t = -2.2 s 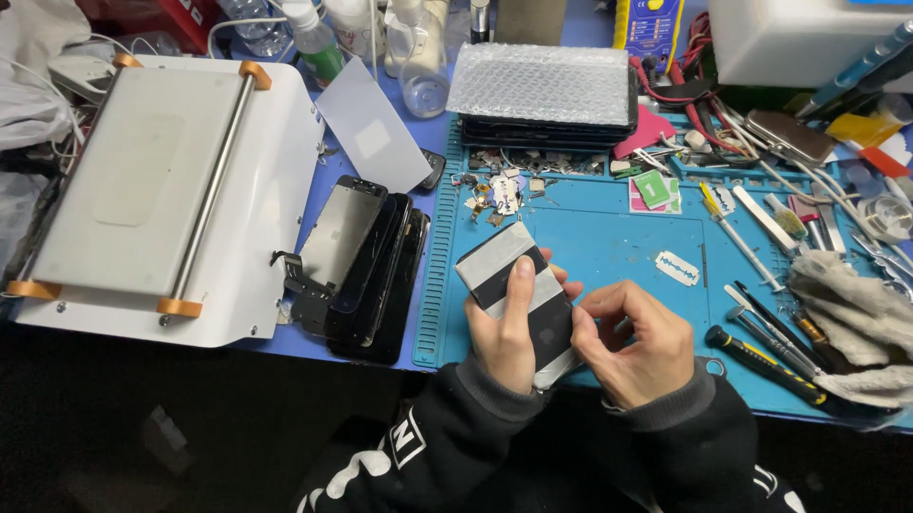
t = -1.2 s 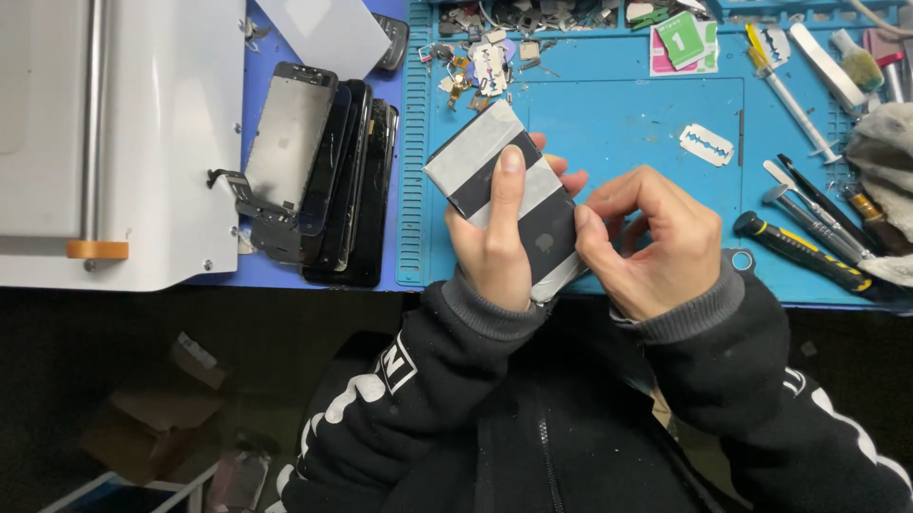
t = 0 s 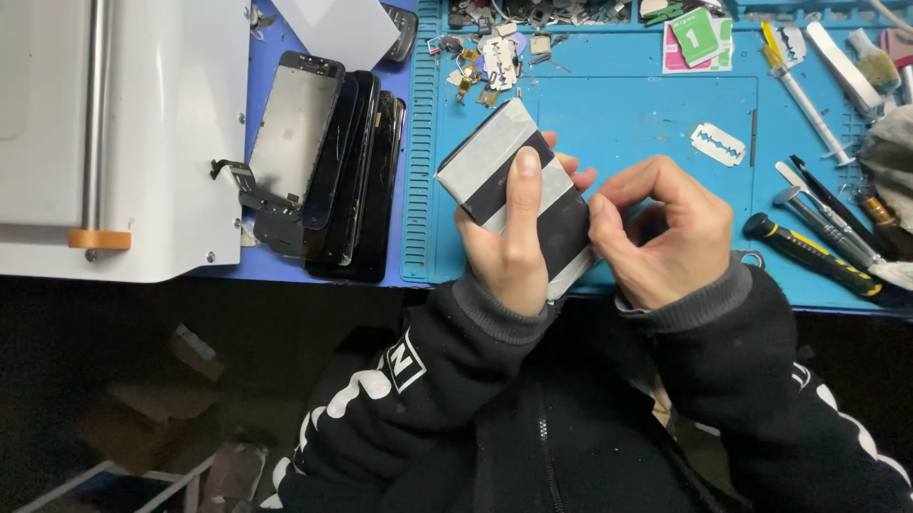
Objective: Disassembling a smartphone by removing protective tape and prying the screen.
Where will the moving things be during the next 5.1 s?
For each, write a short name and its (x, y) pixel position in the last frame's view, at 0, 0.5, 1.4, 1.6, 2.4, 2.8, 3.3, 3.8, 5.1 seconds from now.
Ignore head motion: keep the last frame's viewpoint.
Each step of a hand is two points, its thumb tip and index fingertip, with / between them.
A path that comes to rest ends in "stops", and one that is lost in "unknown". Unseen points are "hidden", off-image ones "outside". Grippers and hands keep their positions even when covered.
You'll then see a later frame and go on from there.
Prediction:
left hand: (522, 156)/(547, 140) (557, 168)/(559, 142) (547, 163)/(546, 143) (552, 162)/(555, 149) (546, 162)/(547, 143) stops

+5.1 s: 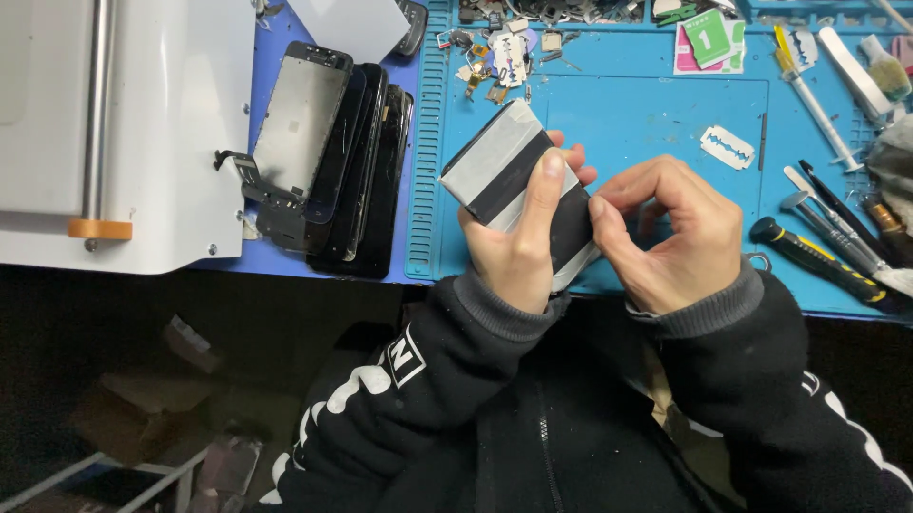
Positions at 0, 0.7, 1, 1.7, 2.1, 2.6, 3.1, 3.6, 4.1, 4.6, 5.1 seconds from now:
right hand: (596, 202)/(616, 208) (591, 194)/(610, 196) (592, 195)/(611, 197) (594, 201)/(613, 203) (592, 194)/(614, 197) (596, 202)/(615, 205) (591, 195)/(611, 197) (591, 191)/(607, 192) (595, 201)/(613, 206) (592, 198)/(611, 200) (591, 196)/(610, 199)

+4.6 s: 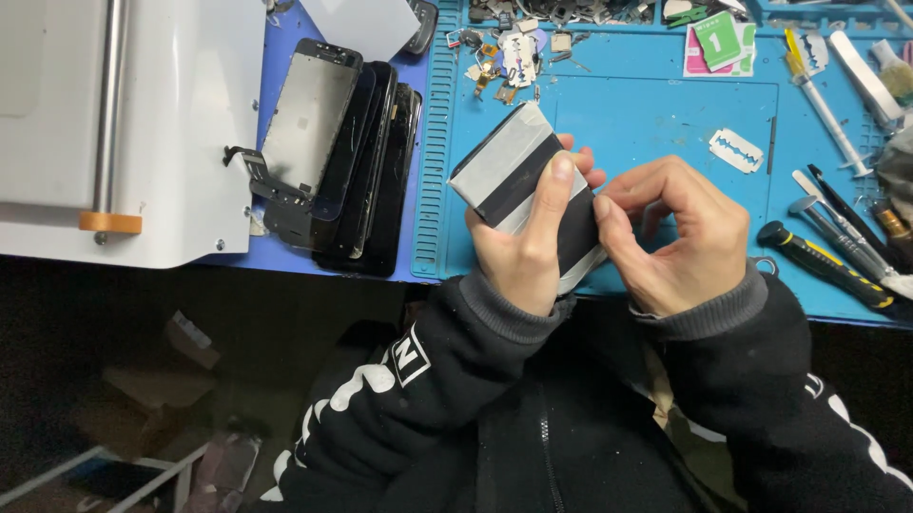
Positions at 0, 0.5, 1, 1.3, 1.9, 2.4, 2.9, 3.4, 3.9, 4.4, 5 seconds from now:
right hand: (600, 199)/(619, 202) (599, 197)/(618, 200) (598, 191)/(617, 193) (599, 190)/(616, 192) (604, 189)/(629, 187) (604, 205)/(625, 204) (609, 195)/(630, 195) (609, 197)/(623, 192) (643, 203)/(629, 184) (605, 208)/(619, 205) (602, 208)/(620, 217)

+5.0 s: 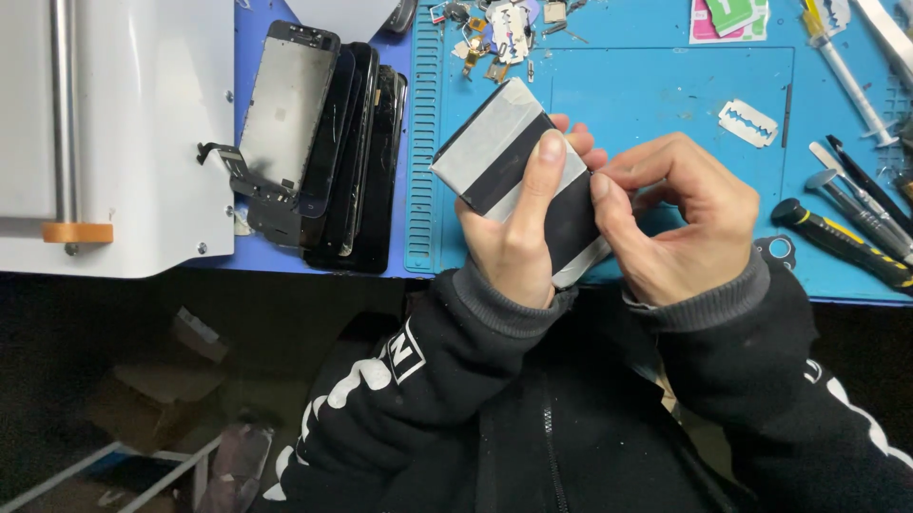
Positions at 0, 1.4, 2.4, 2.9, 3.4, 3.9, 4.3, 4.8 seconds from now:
left hand: (553, 144)/(560, 125) (542, 147)/(550, 128) (529, 143)/(537, 126) stops
right hand: (601, 184)/(622, 193) (596, 181)/(618, 190) (606, 205)/(625, 204) (603, 199)/(625, 202) (599, 197)/(620, 196) (606, 204)/(627, 202) (598, 198)/(621, 197) (606, 205)/(627, 203)

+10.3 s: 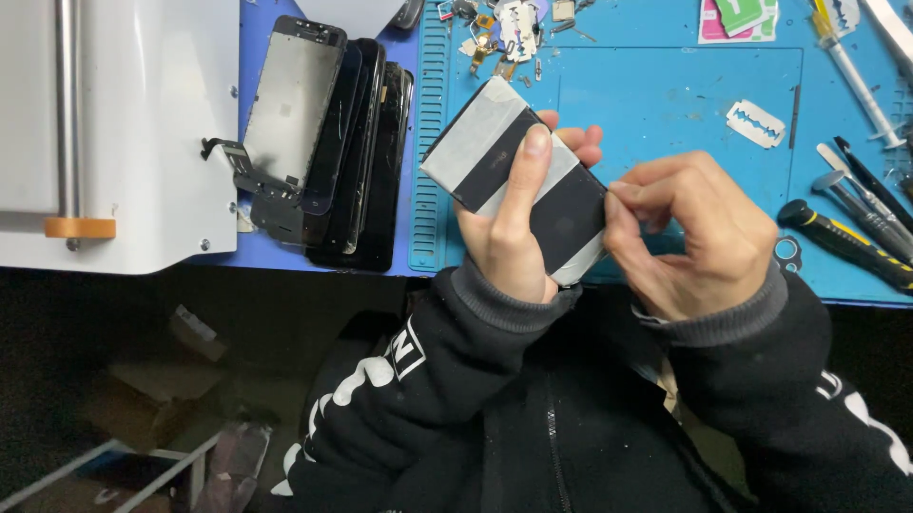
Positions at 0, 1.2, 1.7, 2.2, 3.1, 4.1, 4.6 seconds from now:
left hand: (539, 136)/(550, 121) (535, 138)/(547, 120) (532, 139)/(544, 122) (527, 140)/(542, 123) (529, 141)/(544, 126) (530, 150)/(542, 130) (539, 156)/(561, 148)
right hand: (608, 199)/(631, 197) (606, 197)/(630, 192) (603, 196)/(629, 194) (605, 210)/(629, 206) (607, 212)/(630, 207) (611, 239)/(621, 216) (605, 235)/(633, 235)

